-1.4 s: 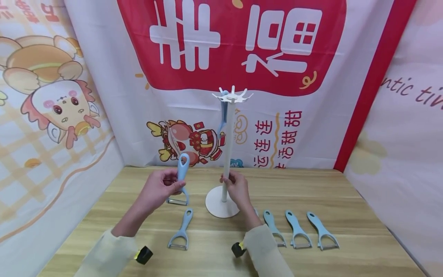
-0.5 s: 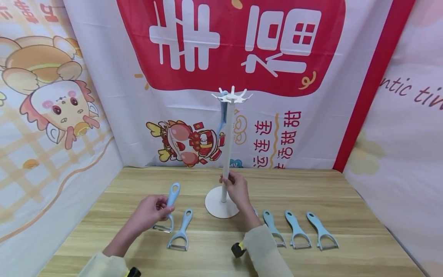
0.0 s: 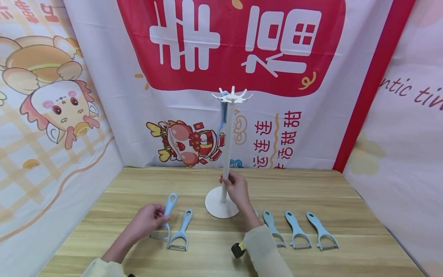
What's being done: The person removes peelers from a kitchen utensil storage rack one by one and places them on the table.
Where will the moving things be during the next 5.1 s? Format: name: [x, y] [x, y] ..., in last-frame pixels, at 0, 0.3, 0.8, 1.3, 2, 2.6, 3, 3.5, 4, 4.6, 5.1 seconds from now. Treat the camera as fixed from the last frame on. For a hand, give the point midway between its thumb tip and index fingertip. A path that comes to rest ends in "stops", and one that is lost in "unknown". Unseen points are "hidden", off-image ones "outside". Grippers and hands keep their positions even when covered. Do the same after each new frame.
light blue peeler: [166, 216] [165, 220] [164, 225] [163, 228] stops
left hand: [166, 218] [165, 222] [164, 226] [162, 228] [161, 219] [169, 201] [176, 192] [183, 183] [190, 171] [204, 149] [211, 130]

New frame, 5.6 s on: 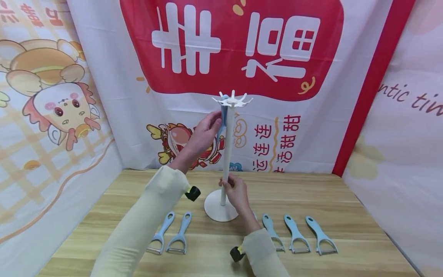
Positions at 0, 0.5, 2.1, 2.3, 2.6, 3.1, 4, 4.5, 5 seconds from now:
light blue peeler: [224, 122] [224, 122] [212, 126] [213, 133] [212, 140] [207, 152] [184, 176] [177, 186] [169, 194]
left hand: [220, 116] [225, 115] [213, 125] [212, 132] [212, 141] [207, 154] [183, 177] [177, 186] [169, 194]

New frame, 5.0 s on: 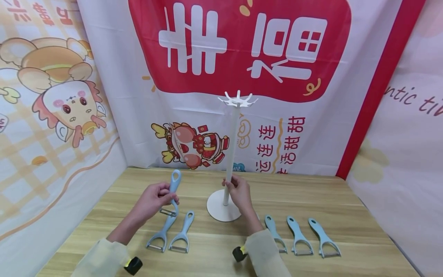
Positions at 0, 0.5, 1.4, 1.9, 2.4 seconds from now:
light blue peeler: [172, 193] [161, 199] [148, 214] [149, 220] hidden
left hand: [173, 192] [163, 200] [150, 214] [150, 220] unknown

